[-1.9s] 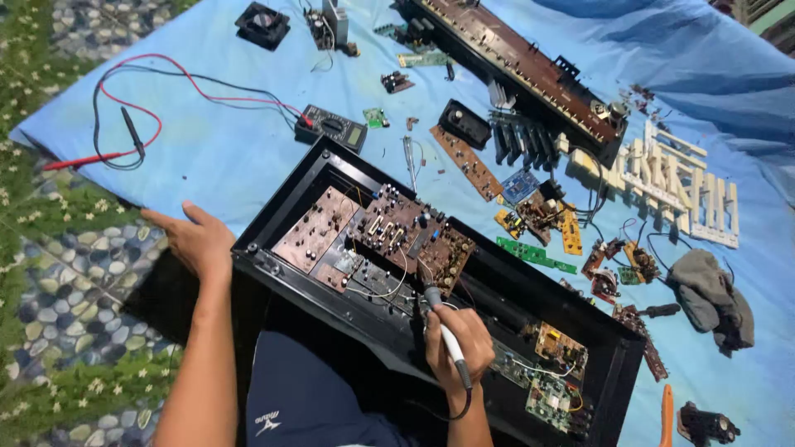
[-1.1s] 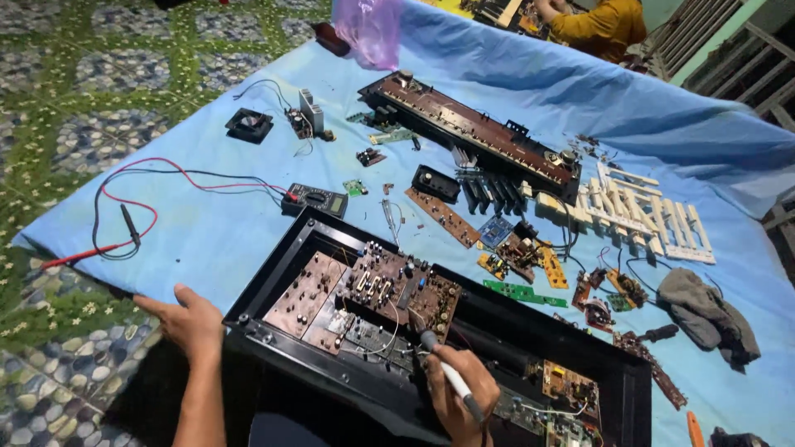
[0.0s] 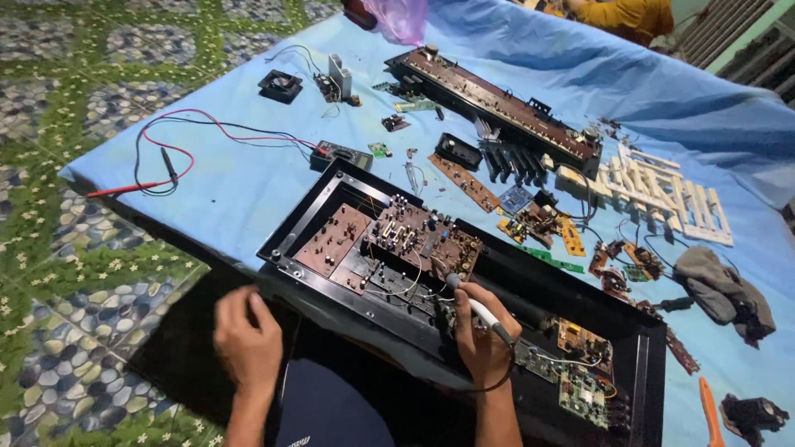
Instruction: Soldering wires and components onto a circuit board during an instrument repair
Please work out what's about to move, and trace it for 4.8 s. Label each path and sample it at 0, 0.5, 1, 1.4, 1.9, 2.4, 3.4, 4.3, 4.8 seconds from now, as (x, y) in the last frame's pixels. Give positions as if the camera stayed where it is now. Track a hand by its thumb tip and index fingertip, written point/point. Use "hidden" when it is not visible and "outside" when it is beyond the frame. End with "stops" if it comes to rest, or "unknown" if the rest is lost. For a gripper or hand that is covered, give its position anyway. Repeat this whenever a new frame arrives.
left hand: (256, 299)/(253, 291) (312, 194)/(299, 174) (301, 208)/(297, 200) (300, 211)/(296, 198) (297, 214)/(296, 197) (297, 216)/(297, 200) (295, 215)/(295, 195) stops

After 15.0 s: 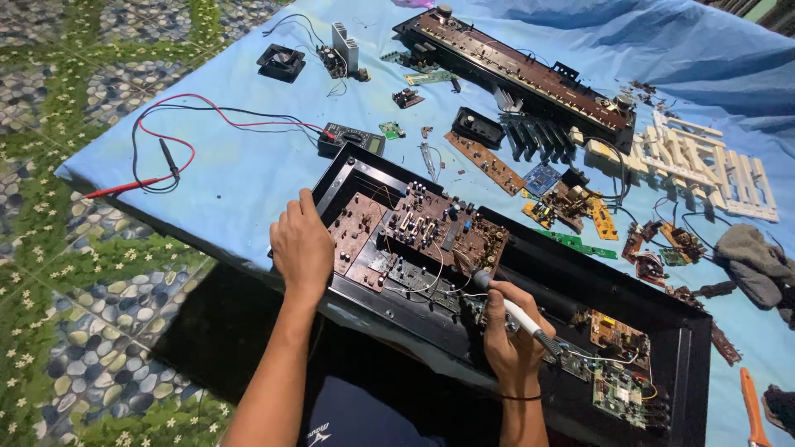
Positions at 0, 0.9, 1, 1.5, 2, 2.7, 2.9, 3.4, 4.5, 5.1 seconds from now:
white and grey soldering iron: (501, 299) (501, 301) (501, 301) (504, 304) (509, 330) (492, 334) (490, 333) stops
right hand: (491, 295)/(494, 284) (494, 295)/(496, 285) (494, 294)/(495, 285) (495, 298)/(496, 286) (503, 327)/(507, 316) (484, 327)/(486, 320) (484, 327)/(485, 319) (480, 327)/(483, 319) (475, 326)/(479, 317) (474, 329)/(477, 321)

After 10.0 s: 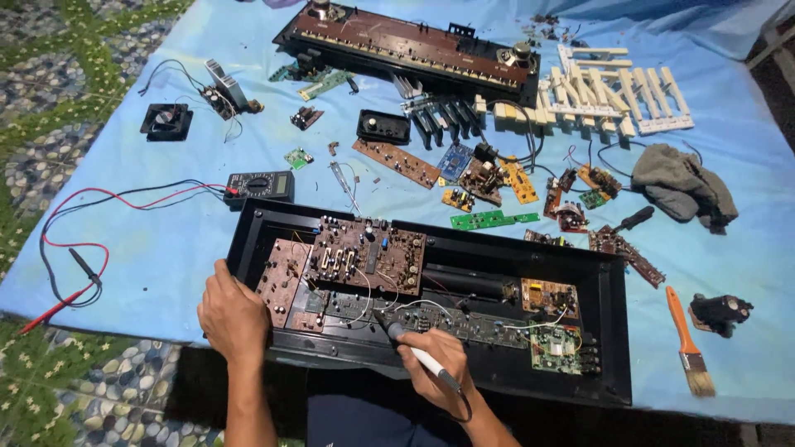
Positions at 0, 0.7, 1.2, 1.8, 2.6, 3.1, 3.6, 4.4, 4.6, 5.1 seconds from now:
white and grey soldering iron: (412, 349) (413, 351) (413, 351) (412, 351) (412, 352) (412, 353) (450, 356) (456, 334) stops
right hand: (399, 348)/(399, 340) (398, 352)/(399, 342) (398, 351)/(398, 342) (398, 352)/(399, 343) (398, 352)/(398, 343) (398, 351)/(398, 342) (439, 355)/(437, 345) (443, 329)/(446, 319) stops

